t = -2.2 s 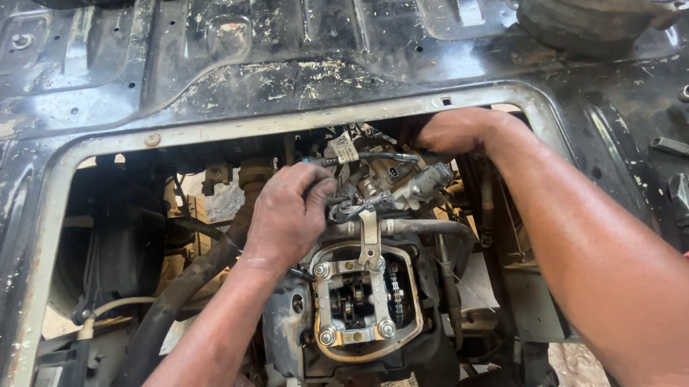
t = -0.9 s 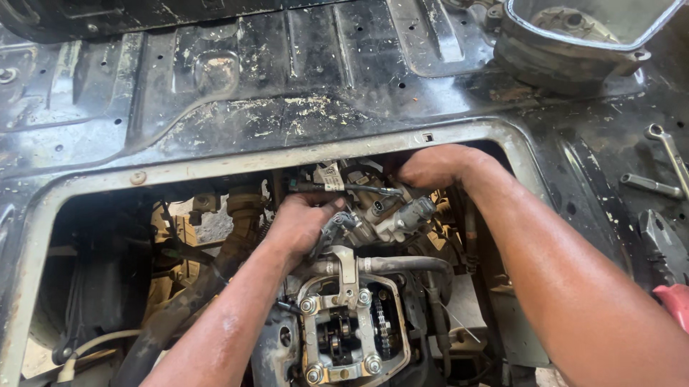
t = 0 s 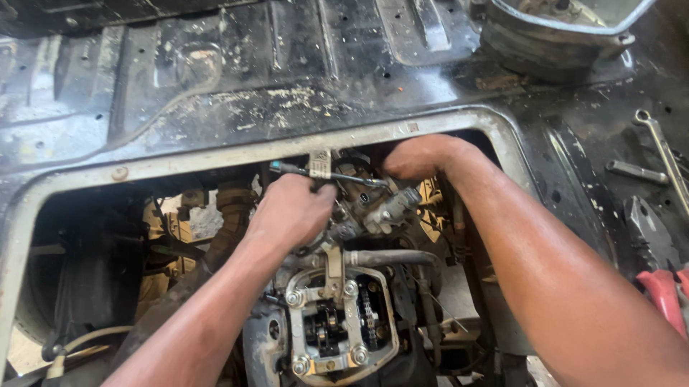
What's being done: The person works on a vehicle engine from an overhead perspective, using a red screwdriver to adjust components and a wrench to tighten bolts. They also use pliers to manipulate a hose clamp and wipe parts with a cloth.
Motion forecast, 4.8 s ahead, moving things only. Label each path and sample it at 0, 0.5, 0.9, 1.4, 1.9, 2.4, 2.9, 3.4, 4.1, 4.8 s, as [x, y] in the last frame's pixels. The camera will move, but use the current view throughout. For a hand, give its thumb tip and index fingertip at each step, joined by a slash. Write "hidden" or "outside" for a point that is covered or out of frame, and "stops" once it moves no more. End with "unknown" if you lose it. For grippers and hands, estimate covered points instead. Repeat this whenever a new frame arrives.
left hand: [328, 194]/[316, 207] [330, 192]/[327, 195] [317, 203]/[315, 202] [313, 216]/[312, 209] [264, 196]/[267, 191] [305, 171]/[309, 170] [323, 174]/[330, 166] [323, 177]/[327, 168] [318, 182]/[331, 172] [326, 166]/[330, 182]

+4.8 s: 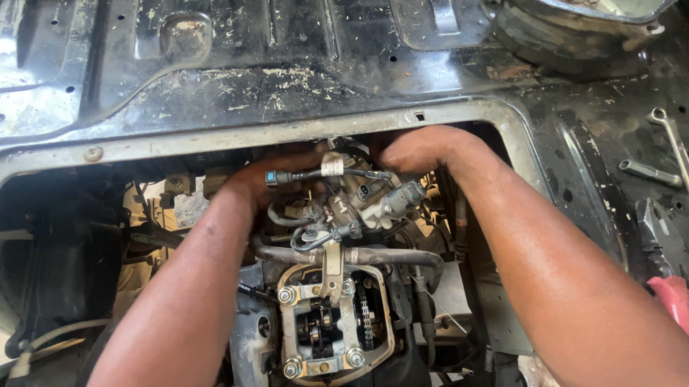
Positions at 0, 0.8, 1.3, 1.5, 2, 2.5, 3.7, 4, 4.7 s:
left hand: [323, 158]/[327, 175] [311, 152]/[318, 157] [324, 149]/[329, 158] [314, 155]/[324, 161] [314, 155]/[318, 161] [307, 151]/[314, 162] [304, 151]/[317, 163] [316, 152]/[325, 162] [302, 149]/[315, 163]

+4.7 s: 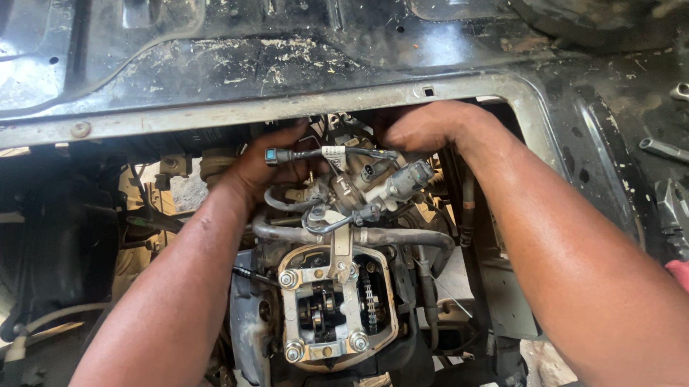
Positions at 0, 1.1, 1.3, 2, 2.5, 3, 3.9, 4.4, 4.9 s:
red-handled pliers: [677, 252] [677, 252] [677, 252] [677, 252] [677, 252] outside [465, 135] [457, 133] [456, 130]
left hand: [305, 125]/[319, 140] [298, 127]/[310, 128] [251, 128]/[260, 128] [43, 295]/[30, 286] [114, 270]/[102, 262] [183, 309]/[160, 289] [380, 212]/[352, 140] [381, 235]/[349, 137] [376, 245]/[348, 140]
right hand: [405, 148]/[404, 154] [406, 151]/[404, 154] [413, 147]/[412, 150] [409, 130]/[408, 131] [561, 271]/[561, 220] outside [489, 169]/[497, 149] [479, 169]/[494, 150] [470, 169]/[487, 147]

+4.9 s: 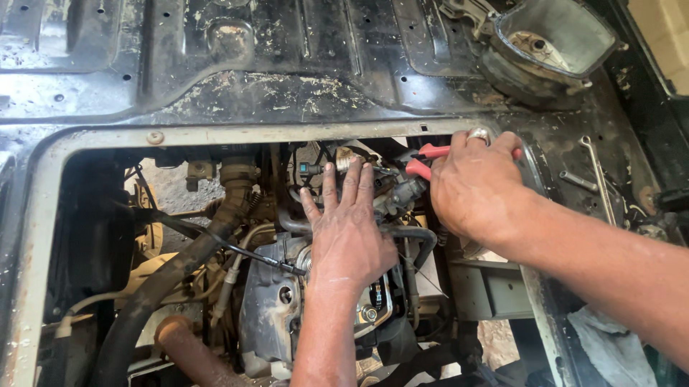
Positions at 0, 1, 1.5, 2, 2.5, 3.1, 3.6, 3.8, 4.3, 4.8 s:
red-handled pliers: [430, 160] [465, 152] [435, 202] [442, 252] [454, 160] [427, 162] [345, 136] [347, 153] [383, 150] [386, 143]
left hand: [378, 239]/[361, 160] [386, 239]/[370, 163] [407, 208]/[413, 162] [415, 231]/[406, 189] [482, 237]/[447, 189] [481, 249]/[437, 172] [384, 185]/[340, 144] [369, 181]/[329, 138] [364, 162]/[365, 144] [373, 141]/[376, 126]
right hand: [445, 187]/[454, 173] [499, 172]/[479, 159] [454, 233]/[457, 195] [459, 296]/[468, 258] [478, 190]/[478, 173] [451, 200]/[452, 174] [353, 148]/[375, 138] [348, 172]/[356, 153] [409, 143]/[409, 132] [419, 136]/[415, 125]

